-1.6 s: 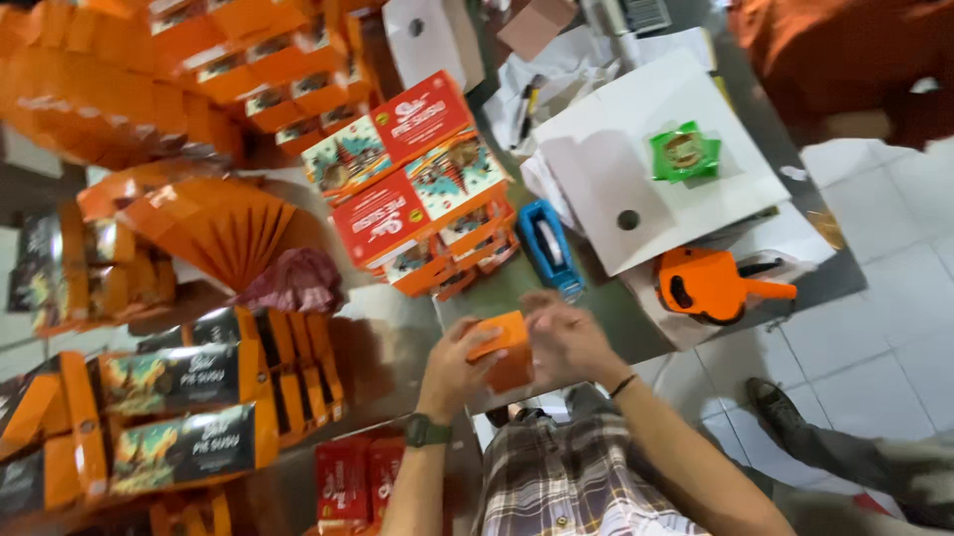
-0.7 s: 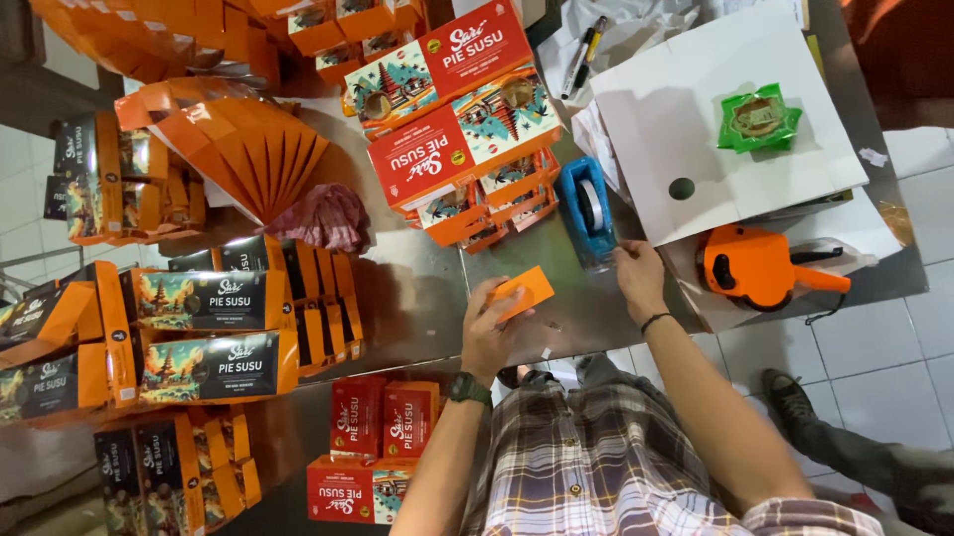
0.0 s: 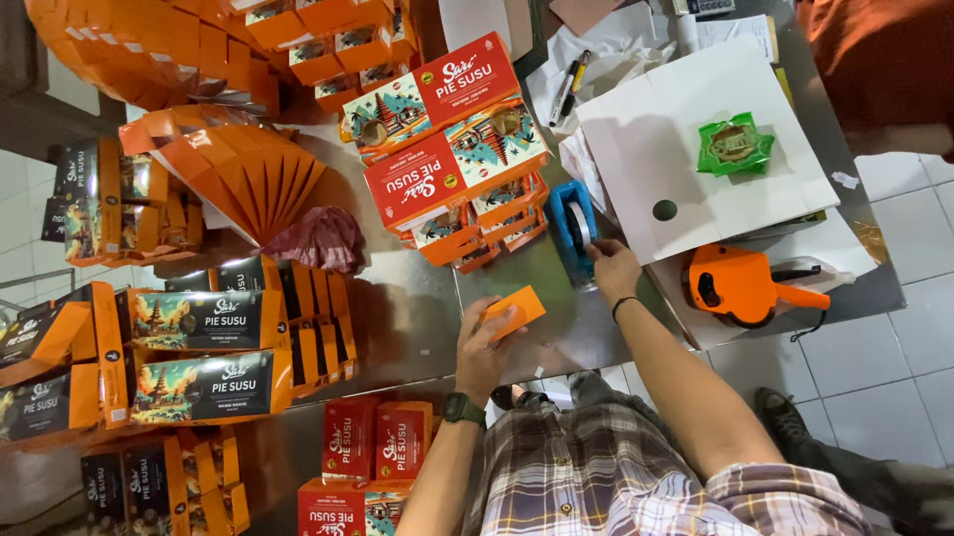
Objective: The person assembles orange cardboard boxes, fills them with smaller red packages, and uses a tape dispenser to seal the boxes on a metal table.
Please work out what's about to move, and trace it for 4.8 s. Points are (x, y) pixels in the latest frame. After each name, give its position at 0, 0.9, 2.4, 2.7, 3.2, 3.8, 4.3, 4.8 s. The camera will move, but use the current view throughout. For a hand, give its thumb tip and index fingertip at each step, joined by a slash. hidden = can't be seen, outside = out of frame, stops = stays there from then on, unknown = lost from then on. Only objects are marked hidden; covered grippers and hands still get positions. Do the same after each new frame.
red and orange Pie Susu box: (513, 313) (485, 314) (465, 322) (470, 324) (478, 342) (508, 319) (489, 308) (498, 317)
left hand: (520, 327)/(513, 307) (519, 325)/(510, 305) (516, 321)/(506, 304) (458, 319)/(435, 305) (519, 347)/(488, 297) (522, 328)/(520, 312) (513, 321)/(506, 301) (529, 342)/(522, 342)
right hand: (587, 245)/(594, 245) (597, 270)/(602, 277) (529, 308)/(537, 283) (541, 306)/(569, 302) (527, 333)/(520, 321) (587, 253)/(592, 258) (607, 289)/(608, 286) (521, 325)/(552, 293)

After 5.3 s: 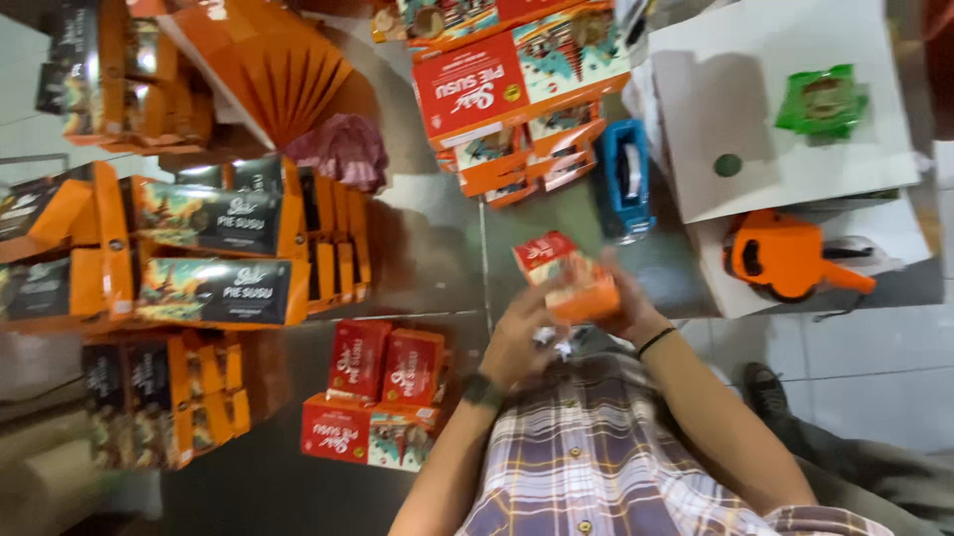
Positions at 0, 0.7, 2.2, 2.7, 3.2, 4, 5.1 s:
red and orange Pie Susu box: (566, 278) (384, 368) (375, 366) stops
red and orange Pie Susu box: (522, 70) (522, 70) (516, 76) (526, 96) (567, 252) (548, 256) (557, 257)
left hand: (570, 325)/(565, 318) (379, 398)/(337, 416) (534, 146)/(510, 59) (548, 165)/(493, 87) (573, 298)/(568, 268) (540, 275)/(555, 259) (544, 279)/(547, 267)
right hand: (601, 254)/(568, 266) (378, 381)/(380, 356) (576, 301)/(565, 284) (549, 283)/(536, 264) (617, 271)/(595, 243) (648, 215)/(654, 213) (626, 270)/(627, 266)

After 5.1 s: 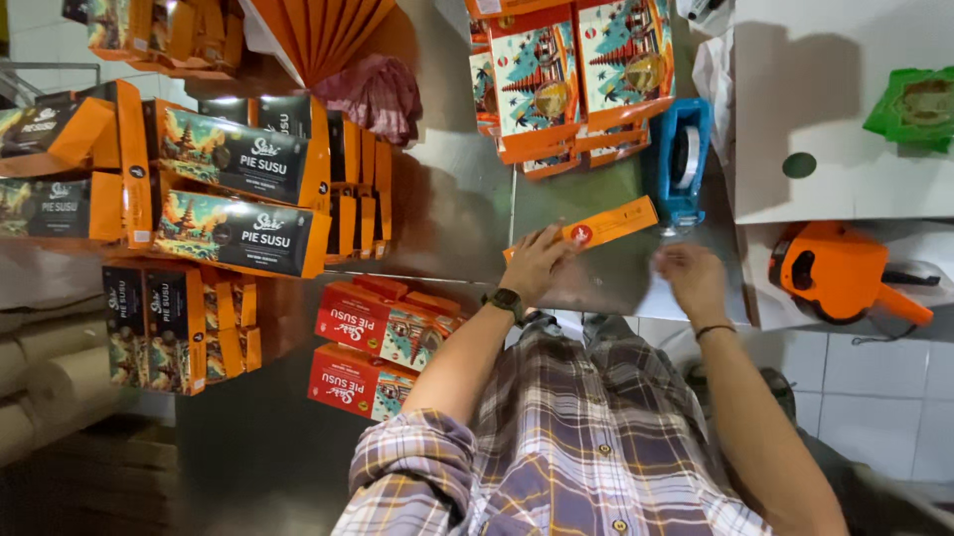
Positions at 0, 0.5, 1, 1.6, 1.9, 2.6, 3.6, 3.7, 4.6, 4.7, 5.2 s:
red and orange Pie Susu box: (583, 232) (583, 226) (581, 226) (617, 238) (623, 236) (606, 218) (575, 224) (577, 235) (611, 255) stops
left hand: (568, 256)/(573, 244) (570, 251)/(561, 249) (568, 252)/(562, 248) (616, 267)/(591, 200) (626, 254)/(630, 233) (613, 241)/(610, 214) (570, 232)/(540, 213) (524, 231)/(496, 217) (601, 275)/(612, 253) (601, 272)/(612, 248) (606, 274)/(608, 244)
right hand: (658, 258)/(659, 254) (583, 242)/(610, 258) (582, 234)/(591, 243) (639, 255)/(645, 233) (699, 197)/(707, 200) (696, 228)/(696, 223) (636, 232)/(651, 225) (648, 229)/(666, 225) (686, 199)/(698, 198) (689, 187)/(689, 196) (686, 224)/(689, 228)

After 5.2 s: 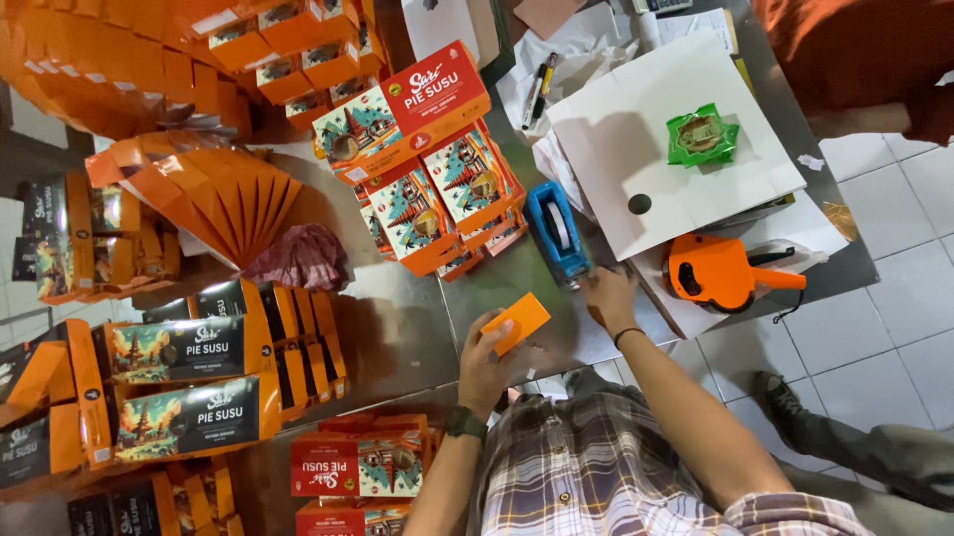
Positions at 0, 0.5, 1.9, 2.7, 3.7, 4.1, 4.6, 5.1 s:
red and orange Pie Susu box: (514, 323) (519, 321) (361, 405) (308, 498) (318, 471) stops
red and orange Pie Susu box: (401, 113) (401, 113) hidden (393, 122) (493, 353) (501, 309) stops
left hand: (521, 342)/(510, 317) (517, 354)/(517, 347) (402, 435)/(322, 423) (346, 492)/(279, 477) (508, 369)/(504, 348) (513, 320)/(511, 309) stops
right hand: (580, 278)/(587, 280) (521, 337)/(558, 276) (398, 398)/(386, 397) (396, 144)/(364, 89) (580, 273)/(588, 263) (565, 255)/(570, 265) (568, 242)/(572, 241) (568, 241)/(576, 250)

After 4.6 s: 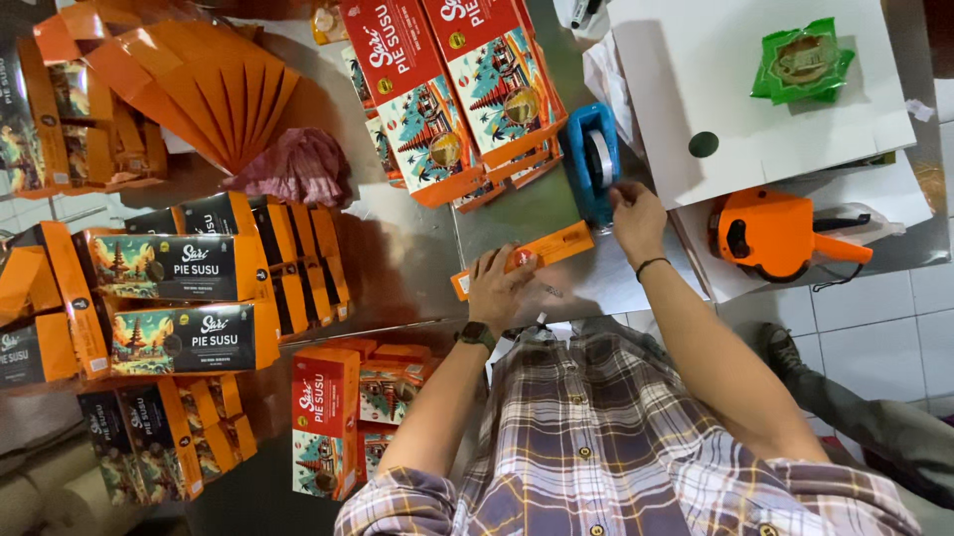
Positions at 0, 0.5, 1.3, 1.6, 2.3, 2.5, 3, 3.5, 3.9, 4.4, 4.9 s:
red and orange Pie Susu box: (523, 259) (523, 259) (521, 257) (524, 257) (527, 258) (524, 259) (523, 255) (527, 271) (529, 302) (522, 287) (516, 276)
left hand: (533, 275)/(539, 258) (534, 275)/(538, 260) (523, 277)/(530, 262) (519, 278)/(517, 275) (520, 282)/(511, 284) (523, 282)/(512, 284) (518, 281)/(511, 279) (497, 297)/(485, 286) (537, 326)/(479, 250) (535, 302)/(532, 284) (529, 289)/(524, 268)
right hand: (611, 190)/(615, 188) (610, 188)/(617, 198) (633, 226)/(638, 232) (563, 290)/(560, 259) (530, 279)/(547, 276) (518, 262)/(540, 272) (533, 265)/(542, 271) (570, 271)/(587, 250) (554, 318)/(552, 306) (610, 200)/(621, 200) (608, 232)/(611, 234)

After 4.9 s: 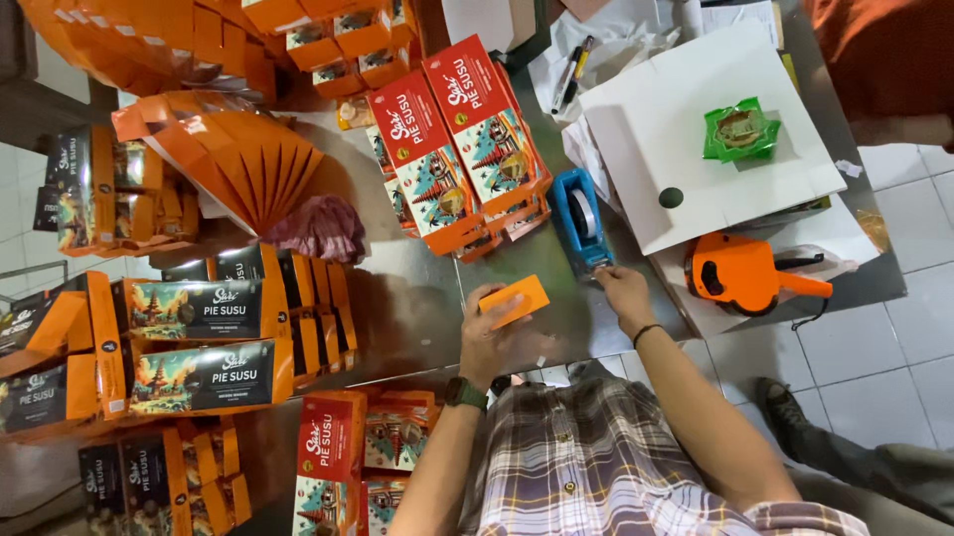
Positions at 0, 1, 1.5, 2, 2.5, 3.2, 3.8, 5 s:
red and orange Pie Susu box: (513, 301) (513, 301) (515, 293) (515, 311) (519, 308) (531, 304) (540, 322) (401, 475)
left hand: (525, 314)/(519, 293) (523, 310)/(518, 292) (455, 339)/(458, 324) (519, 331)/(517, 312) (522, 325)/(518, 307) (532, 339)/(527, 337) (512, 361)/(512, 359) outside
right hand: (593, 272)/(596, 275) (528, 302)/(537, 272) (556, 294)/(574, 252) (596, 260)/(606, 254) (599, 268)/(596, 274) (527, 328)/(563, 280) (560, 343)/(553, 300) (411, 362)/(407, 343)

